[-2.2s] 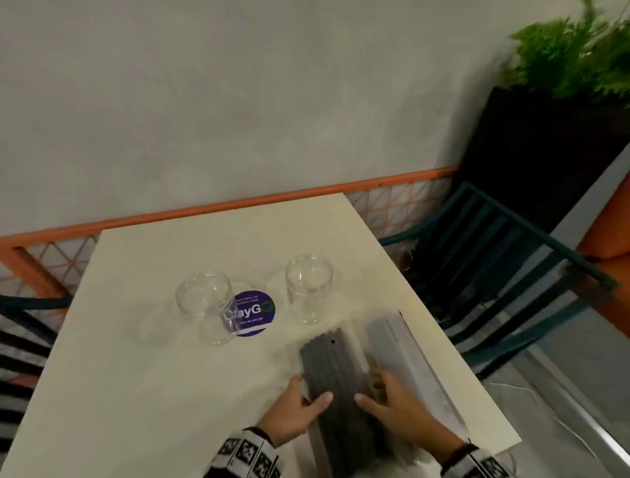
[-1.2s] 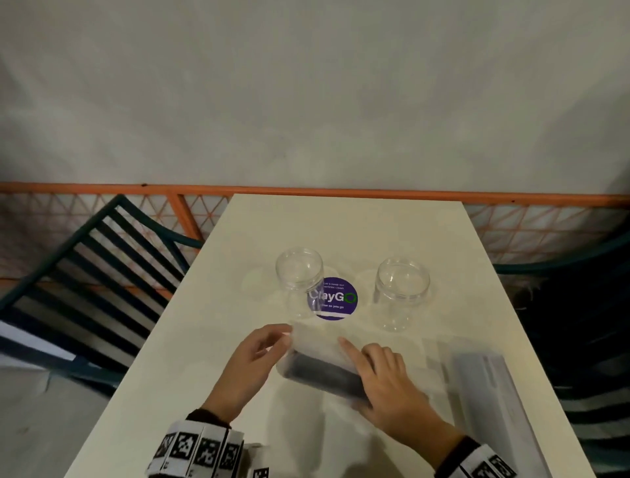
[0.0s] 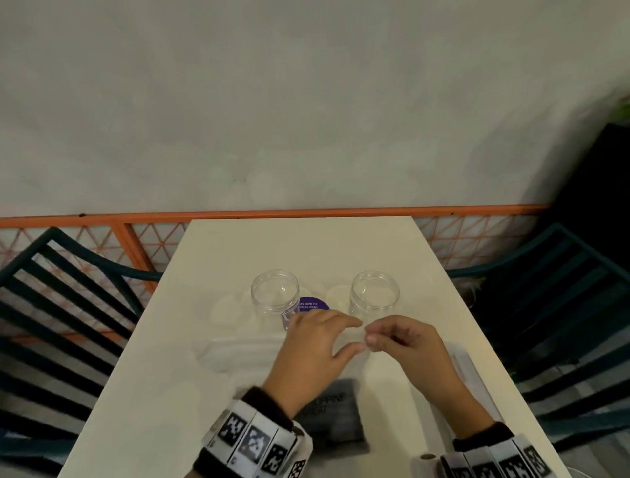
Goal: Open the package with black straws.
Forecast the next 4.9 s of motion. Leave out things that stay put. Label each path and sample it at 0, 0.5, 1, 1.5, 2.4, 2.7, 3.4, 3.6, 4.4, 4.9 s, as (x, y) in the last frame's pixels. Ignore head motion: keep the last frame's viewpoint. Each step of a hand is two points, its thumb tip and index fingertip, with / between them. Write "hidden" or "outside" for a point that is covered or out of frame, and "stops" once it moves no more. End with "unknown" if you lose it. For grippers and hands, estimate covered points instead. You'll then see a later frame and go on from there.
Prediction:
translucent plastic bag with printed logo: (325, 399) (328, 396) (324, 385) (325, 383) (317, 367) (316, 366) (300, 359) (309, 355) (303, 369) (317, 362)
bundle of black straws: (327, 419) (316, 444) (322, 423) (323, 417) (315, 401) (316, 388) (300, 385) (308, 374) (301, 405) (310, 364)
left hand: (368, 345)/(365, 325) (304, 337)/(301, 325) (264, 331)/(253, 341) (282, 338)/(278, 337) (271, 333)/(283, 331) (260, 340)/(248, 344) (232, 329)/(250, 322) (261, 339)/(271, 328) (252, 343)/(257, 345) (266, 377)/(255, 331)
right hand: (365, 340)/(365, 332) (413, 328)/(424, 314) (401, 336)/(388, 331) (376, 328)/(398, 324) (352, 323)/(351, 328) (378, 322)/(378, 323) (364, 341)/(355, 321) (375, 328)/(375, 319) (360, 341)/(349, 341) (366, 332)/(362, 331)

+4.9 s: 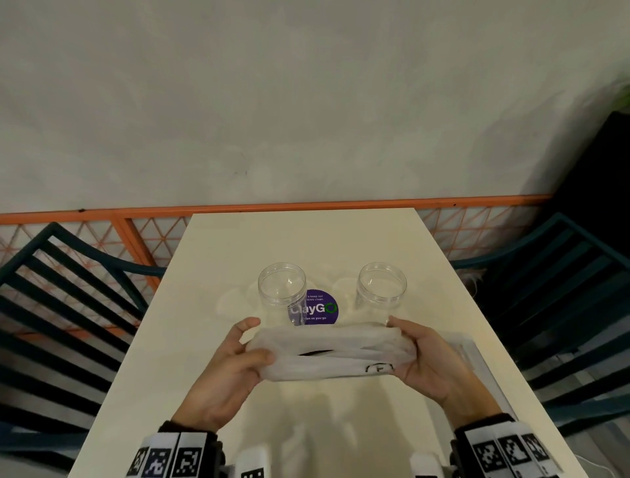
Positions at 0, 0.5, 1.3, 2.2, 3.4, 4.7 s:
translucent plastic bag with printed logo: (330, 353) (329, 358) (330, 358) (317, 357) (332, 377) (321, 389)
bundle of black straws: (323, 355) (328, 383) (331, 356) (319, 358) (337, 376) (321, 387)
left hand: (281, 369)/(267, 323) (272, 348)/(277, 350) (280, 348)/(282, 352) (274, 357)/(264, 340) (263, 360)/(256, 357) (256, 382)/(277, 375)
right hand: (378, 322)/(374, 322) (380, 331)/(376, 325) (384, 352)/(390, 312) (367, 352)/(360, 354) (387, 353)/(389, 345) (383, 364)/(393, 360)

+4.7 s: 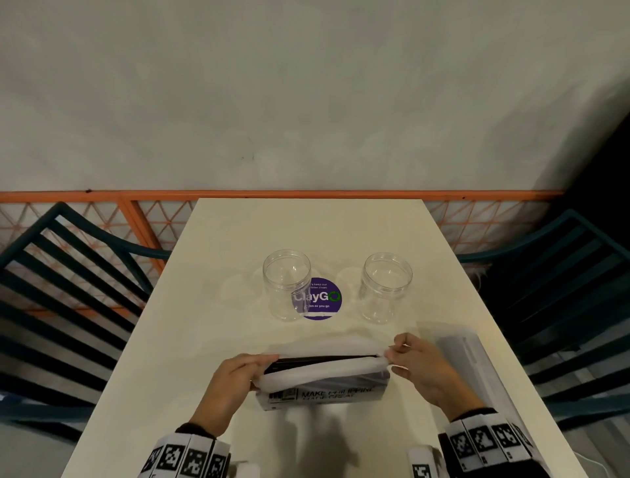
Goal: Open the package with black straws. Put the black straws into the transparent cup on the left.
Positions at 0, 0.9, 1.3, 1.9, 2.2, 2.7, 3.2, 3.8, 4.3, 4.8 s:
translucent plastic bag with printed logo: (323, 375) (320, 374) (318, 353) (323, 360) (322, 360) (315, 367) (318, 364) (308, 367) (305, 371) (296, 368)
bundle of black straws: (323, 373) (311, 348) (313, 352) (319, 358) (322, 358) (322, 360) (336, 355) (340, 348) (330, 340) (319, 344)
left hand: (259, 366)/(280, 359) (303, 348)/(318, 319) (271, 353)/(267, 307) (280, 334)/(272, 343) (282, 357)/(275, 348) (289, 364)/(290, 346) (298, 358)/(294, 322) (291, 356)/(286, 329) (277, 340)/(267, 338) (269, 329)/(271, 343)
right hand: (385, 353)/(395, 349) (303, 344)/(294, 326) (338, 335)/(329, 322) (348, 355)/(351, 339) (354, 352)/(352, 341) (336, 362)/(341, 334) (339, 356)/(340, 334) (330, 357)/(330, 319) (319, 352)/(328, 305) (315, 395)/(320, 323)

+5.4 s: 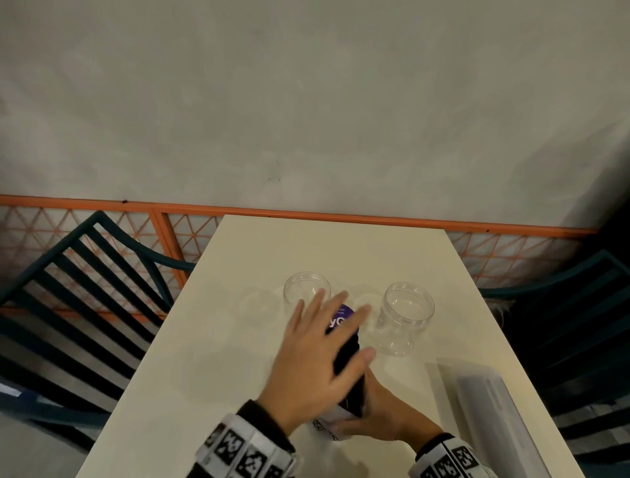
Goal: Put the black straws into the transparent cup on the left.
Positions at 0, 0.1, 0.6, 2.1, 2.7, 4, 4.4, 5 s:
translucent plastic bag with printed logo: (330, 422) (339, 429) (330, 416) (347, 356) (341, 381) (364, 403) (350, 399) (386, 261)
bundle of black straws: (348, 375) (356, 387) (346, 372) (323, 340) (337, 325) (366, 345) (357, 344) (343, 273)
left hand: (367, 348)/(369, 307) (375, 358)/(379, 341) (343, 336)/(334, 292) (323, 368)/(308, 350) (337, 380)/(326, 380) (385, 355)/(388, 311) (360, 344)/(360, 331) (315, 283)/(302, 246)
right hand: (325, 424)/(331, 351) (324, 429)/(329, 357) (340, 434)/(346, 364) (347, 379)/(365, 366) (362, 375)/(365, 369) (348, 404)/(353, 382) (344, 402)/(347, 379) (378, 276)/(378, 255)

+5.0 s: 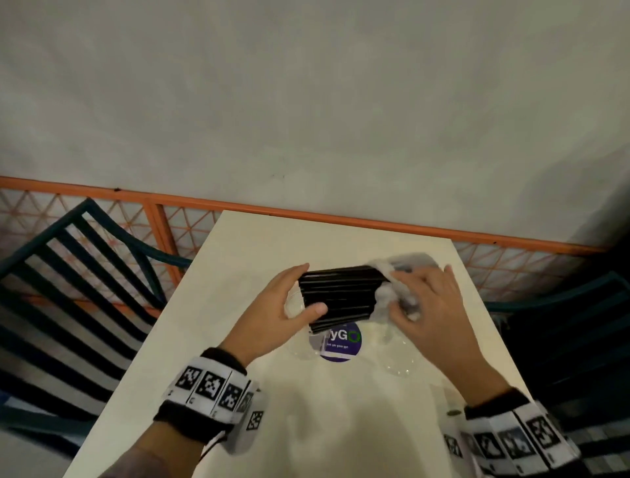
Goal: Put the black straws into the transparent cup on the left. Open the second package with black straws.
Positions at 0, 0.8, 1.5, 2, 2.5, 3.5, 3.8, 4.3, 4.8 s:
translucent plastic bag with printed logo: (404, 284) (358, 233) (316, 245) (301, 215) (214, 376) (227, 432) (234, 412) (231, 432) (234, 443)
bundle of black straws: (354, 294) (330, 279) (315, 300) stops
left hand: (325, 306)/(311, 261) (332, 310)/(299, 283) (293, 285)/(293, 264) (271, 248)/(261, 242) (188, 382)/(188, 367) outside/(195, 468) (167, 443)/(162, 442) outside/(196, 442) outside/(212, 466)
right hand: (395, 300)/(395, 276) (342, 273)/(332, 259) (350, 303)/(325, 282) (350, 252)/(353, 244) (277, 382)/(268, 352) (276, 441)/(277, 421) (315, 439)/(318, 433) (241, 473)/(260, 432) (254, 453)/(259, 431)

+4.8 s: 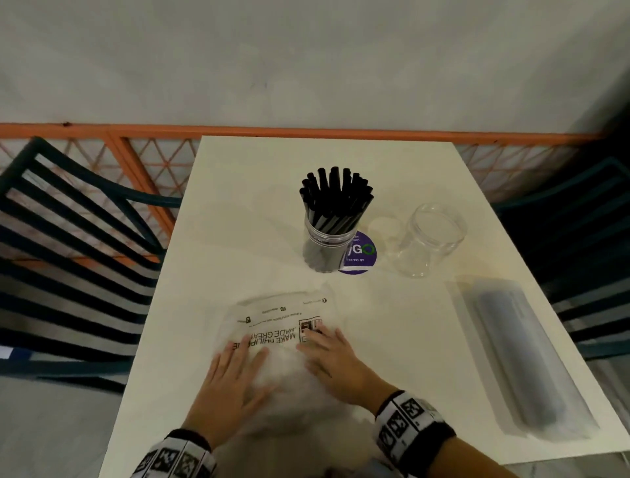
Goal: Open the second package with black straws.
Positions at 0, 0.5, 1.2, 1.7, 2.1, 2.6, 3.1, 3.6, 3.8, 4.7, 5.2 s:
translucent plastic bag with printed logo: (281, 355) (307, 358) stops
black-zip package of black straws: (524, 355) (522, 356) (497, 347) (555, 363) (592, 363) (535, 354) (551, 352) (537, 356) (527, 353) (568, 346) (527, 333)
left hand: (270, 392)/(257, 377) (349, 350)/(362, 332) (421, 337)/(431, 332) (445, 306)/(441, 300) (463, 296)/(470, 298) (377, 278)/(389, 281) (481, 277)/(459, 283) (407, 303)/(402, 278) (431, 292)/(428, 263) (426, 288)/(420, 278) (426, 284)/(444, 282)
right hand: (300, 360)/(296, 342) (497, 343)/(539, 328) (462, 373)/(455, 330) (480, 297)/(458, 294) (478, 300)/(457, 293) (547, 263)/(552, 265) (557, 278)/(578, 278) (561, 275)/(564, 268) (533, 275)/(528, 266) (590, 243)/(558, 250) (516, 277)/(501, 272)

